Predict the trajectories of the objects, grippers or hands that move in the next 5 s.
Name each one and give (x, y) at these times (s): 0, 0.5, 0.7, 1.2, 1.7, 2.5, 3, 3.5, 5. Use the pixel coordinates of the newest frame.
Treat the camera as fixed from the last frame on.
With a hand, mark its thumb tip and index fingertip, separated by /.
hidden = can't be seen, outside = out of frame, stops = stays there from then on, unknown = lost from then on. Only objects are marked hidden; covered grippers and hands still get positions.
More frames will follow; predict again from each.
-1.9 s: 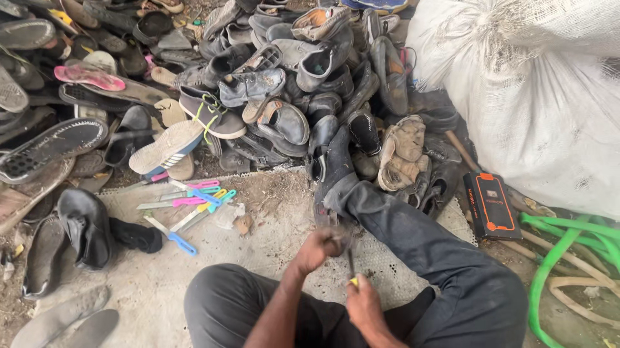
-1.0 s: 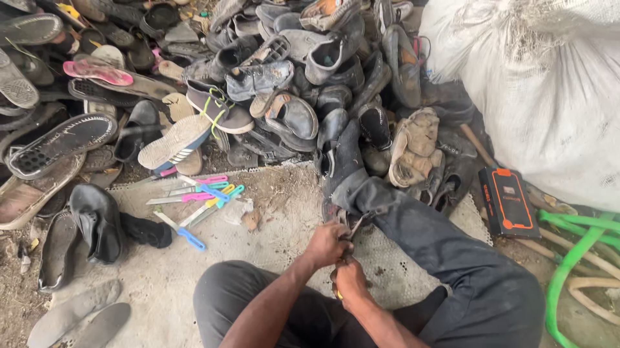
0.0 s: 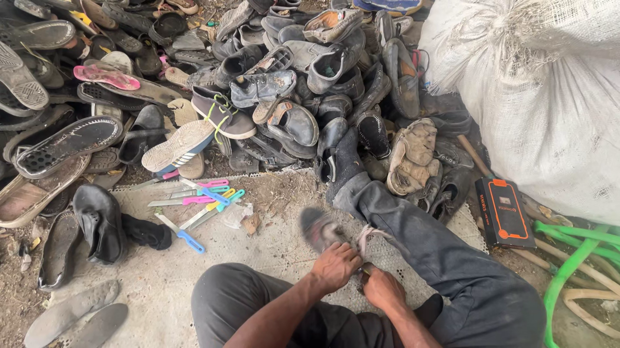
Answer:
yellow-handled knife: (364, 274) (344, 232) (343, 237) (343, 248) (341, 239) (343, 241) (337, 240) (336, 237) (338, 263)
dark worn shoe with reddish trim: (329, 237) (299, 213) (298, 214) (294, 223) (294, 248) (296, 249) (301, 248) (303, 241) (316, 228)
left hand: (352, 266)/(358, 262) (334, 229)/(330, 223) (337, 229)/(331, 224) (335, 222)/(330, 219) (320, 222)/(323, 218) (321, 221)/(323, 220) (318, 219)/(318, 218) (323, 216)/(315, 221) (322, 223)/(321, 219)
right hand: (365, 277)/(366, 270) (341, 233)/(343, 232) (344, 242)/(346, 242) (341, 249)/(343, 250) (343, 238)/(344, 238) (342, 245)/(343, 247) (335, 239)/(338, 236) (337, 239)/(341, 240) (337, 267)/(341, 263)

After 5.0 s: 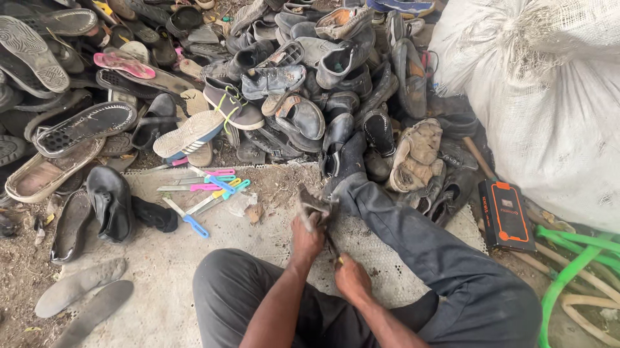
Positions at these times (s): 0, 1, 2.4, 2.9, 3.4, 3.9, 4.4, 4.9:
yellow-handled knife: (337, 257) (336, 238) (331, 274) (322, 280) (335, 262) (349, 241) (310, 223) (322, 256)
left hand: (322, 217)/(322, 213) (317, 220)/(312, 219) (314, 214)/(310, 223) (310, 212)/(310, 213) (338, 232)/(305, 214) (289, 229)/(293, 238) (289, 237)/(294, 241) (289, 242)/(294, 245)
right hand: (336, 261)/(340, 257) (336, 240)/(339, 233) (329, 277)/(331, 280) (318, 268)/(318, 273) (326, 290)/(326, 282) (349, 251)/(353, 227) (321, 235)/(314, 220) (330, 260)/(319, 247)

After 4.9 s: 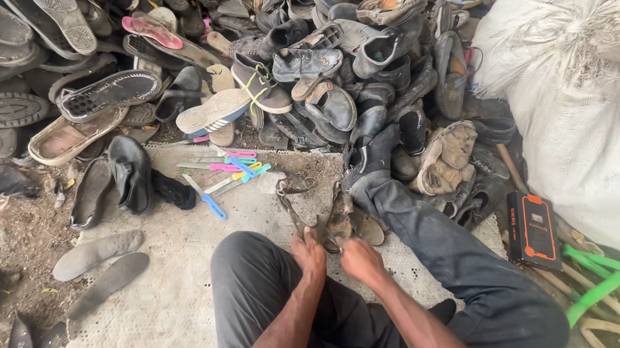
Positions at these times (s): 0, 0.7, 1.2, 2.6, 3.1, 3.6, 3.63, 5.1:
yellow-handled knife: (339, 246) (331, 242) (355, 273) (377, 235) (360, 232) (387, 246) (384, 251) (363, 251)
dark worn shoe with reddish trim: (336, 222) (340, 215) (344, 215) (344, 215) (344, 215) (255, 187) (233, 156) (109, 130)
dusty gray slip-on shoe: (333, 107) (333, 107) (333, 107) (333, 107) (333, 107) (333, 107) (333, 107) (338, 199)
brown and orange sandal: (309, 90) (309, 90) (309, 90) (309, 90) (309, 90) (309, 90) (309, 90) (322, 178)
cut shoe upper strip: (295, 205) (290, 211) (263, 188) hidden hidden hidden hidden hidden
brown insole: (367, 227) (367, 227) (367, 227) (49, 269) hidden hidden hidden hidden
left hand: (307, 228)/(311, 232) (303, 228)/(308, 227) (287, 191)/(262, 192) (132, 260)/(131, 251) (328, 225)/(308, 224) (239, 215)/(250, 207) (229, 192)/(234, 183) (317, 200)/(313, 200)
right hand: (348, 252)/(337, 237) (340, 246)/(336, 241) (363, 290)/(368, 277) (360, 237)/(363, 238) (347, 237)/(351, 239) (380, 252)/(379, 253) (376, 253)/(375, 254) (357, 242)/(356, 242)

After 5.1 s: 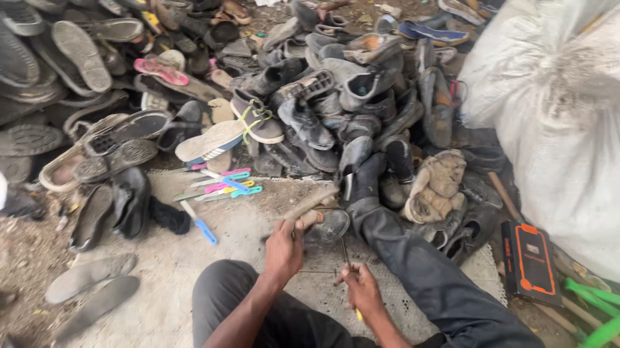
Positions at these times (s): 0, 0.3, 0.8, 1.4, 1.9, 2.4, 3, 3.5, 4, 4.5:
dusty gray slip-on shoe: (322, 227) (314, 237) (315, 244) (317, 255) stops
brown and orange sandal: (308, 207) (282, 206) stops
black leather shoe: (131, 202) (131, 202) (131, 202) (131, 202) (131, 202) (131, 202) (134, 211) (142, 229) stops
light gray insole: (90, 276) (90, 276) (90, 276) (90, 276) (90, 276) (90, 276) (90, 276) (72, 290) outside hidden
dark gray insole: (98, 306) (98, 306) (98, 306) (98, 306) (98, 306) (98, 306) (98, 306) (112, 298) outside hidden
left hand: (301, 228)/(298, 228) (306, 243)/(291, 226) (297, 263)/(305, 253) (311, 235)/(314, 233) (182, 210)/(176, 208) (84, 288)/(78, 296) (154, 250)/(150, 246) (130, 298)/(118, 285) outside (178, 225)/(175, 223)
right hand: (344, 272)/(344, 271) (341, 279)/(345, 273) (354, 286)/(358, 268) stops

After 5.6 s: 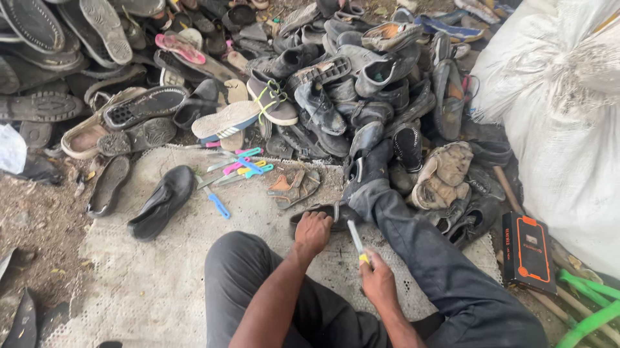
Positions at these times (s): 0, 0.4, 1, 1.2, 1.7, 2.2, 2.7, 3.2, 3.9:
yellow-handled knife: (359, 249) (341, 240) (334, 236) (335, 248) (326, 258) (315, 253) (312, 263) (325, 260) (335, 278)
dusty gray slip-on shoe: (325, 217) (320, 219) (323, 218) (323, 218) (324, 218) (326, 218) (329, 222) (338, 223) (345, 239)
left hand: (327, 225)/(327, 226) (322, 225)/(319, 223) (324, 227)/(318, 226) (323, 223)/(316, 223) (324, 218)/(314, 221) (326, 219)/(314, 222) (316, 233)/(314, 228) (337, 236)/(333, 235) (353, 240)/(350, 238)
right hand: (361, 262)/(364, 248) (344, 248)/(344, 241) (335, 242)/(336, 241) (337, 256)/(337, 254) (326, 265)/(324, 271) (313, 255)/(309, 260) (309, 265)/(308, 273) (325, 260)/(319, 264) (330, 281)/(325, 278)

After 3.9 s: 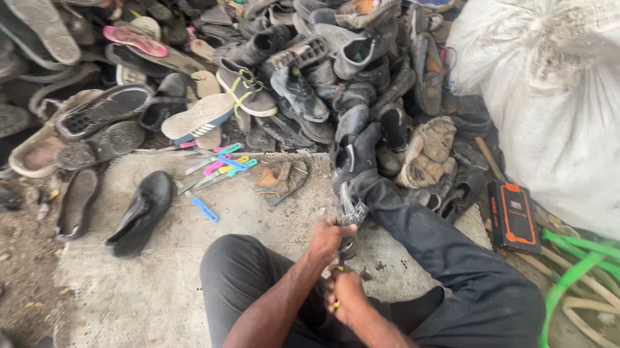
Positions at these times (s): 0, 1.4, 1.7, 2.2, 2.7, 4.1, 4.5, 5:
yellow-handled knife: (340, 270) (360, 267) (351, 231) (336, 241) (339, 237) (325, 263) (342, 245) (328, 265)
dusty gray slip-on shoe: (347, 230) (320, 228) (308, 209) (308, 207) (305, 219) (325, 201) (325, 202) (332, 213)
left hand: (354, 230)/(351, 228) (352, 248)/(358, 238) (347, 217)/(348, 211) (337, 201)/(333, 200) (337, 202)/(333, 199) (320, 228)/(316, 224) (344, 219)/(340, 218) (338, 212)/(340, 214)
right hand: (335, 274)/(331, 271) (358, 268)/(353, 274) (349, 232)/(347, 240) (332, 240)/(328, 249) (336, 236)/(334, 248) (325, 260)/(319, 263) (344, 240)/(345, 242) (326, 266)/(325, 273)

